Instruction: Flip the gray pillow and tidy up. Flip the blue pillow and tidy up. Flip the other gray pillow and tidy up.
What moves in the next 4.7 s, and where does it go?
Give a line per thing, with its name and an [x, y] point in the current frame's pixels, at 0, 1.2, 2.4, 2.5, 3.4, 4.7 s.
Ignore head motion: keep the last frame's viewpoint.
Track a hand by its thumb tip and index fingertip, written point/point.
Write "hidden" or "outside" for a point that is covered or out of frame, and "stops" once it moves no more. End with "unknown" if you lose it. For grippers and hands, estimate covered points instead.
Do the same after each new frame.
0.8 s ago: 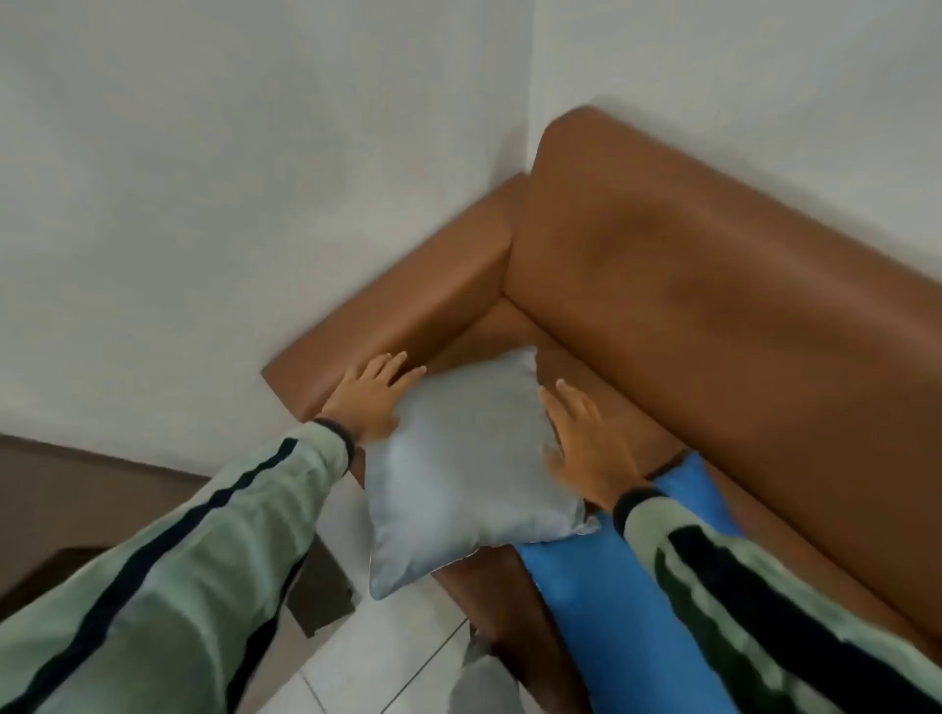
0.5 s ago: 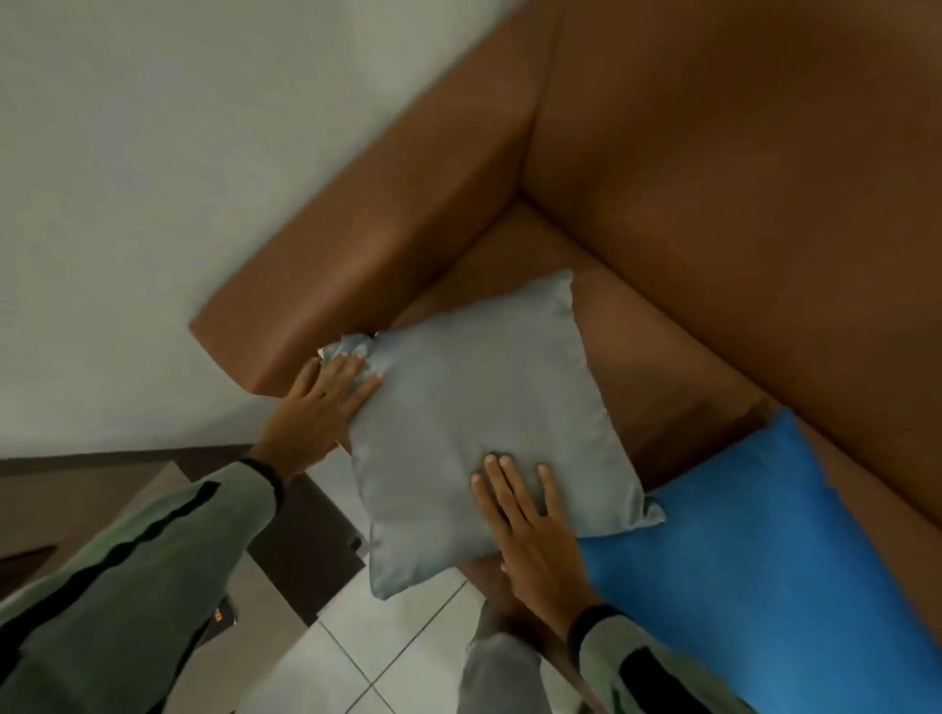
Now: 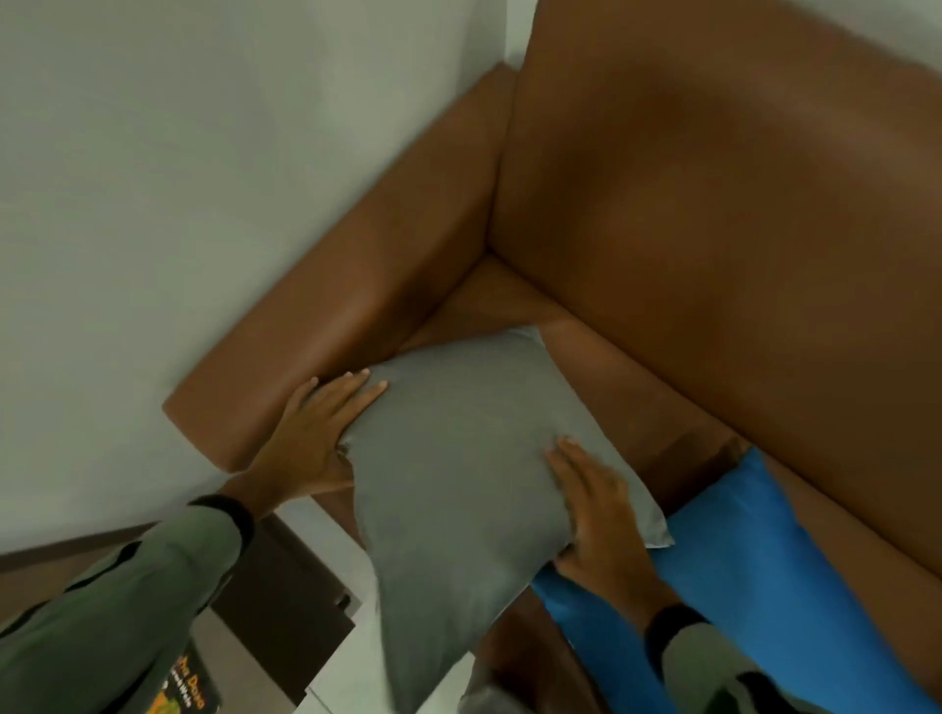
gray pillow with floral side: [464, 478] [610, 263] [556, 277] stops
blue pillow with fan-patterned side: [751, 604] [751, 604] [751, 604] [730, 663] [941, 546] outside
left hand: [379, 476]/[379, 386] [552, 242]/[554, 153] [576, 691]/[633, 613] [609, 680]/[633, 603] [852, 549]/[809, 443] outside
right hand: [535, 544]/[548, 447] [686, 275]/[709, 247] outside/[895, 697] outside/[884, 707] outside outside

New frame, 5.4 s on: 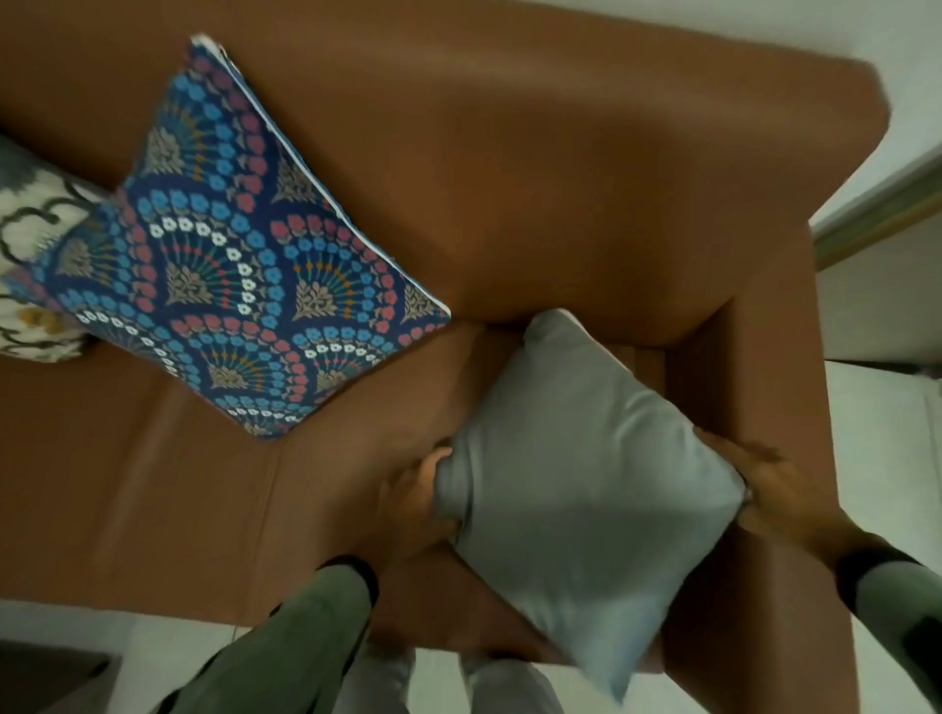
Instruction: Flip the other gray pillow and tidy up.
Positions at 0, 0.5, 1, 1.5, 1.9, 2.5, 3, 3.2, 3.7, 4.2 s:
blue pillow with fan-patterned side: [228, 258] [228, 258] [228, 258] [228, 258] [228, 258] [222, 256] [191, 251] [208, 247] [179, 227] [151, 251]
gray pillow with floral side: [589, 493] [614, 328] [598, 333] [621, 304] [620, 308] [635, 295] [646, 296] [638, 295] [614, 306] [614, 306]
left hand: [458, 511]/[444, 453] [433, 405]/[421, 320] [474, 396]/[449, 347] [470, 327]/[465, 293] [467, 342]/[452, 277] [322, 322]/[389, 250] [287, 304]/[347, 224] [313, 297]/[370, 219] [261, 332]/[252, 262] [126, 331]/[109, 263]

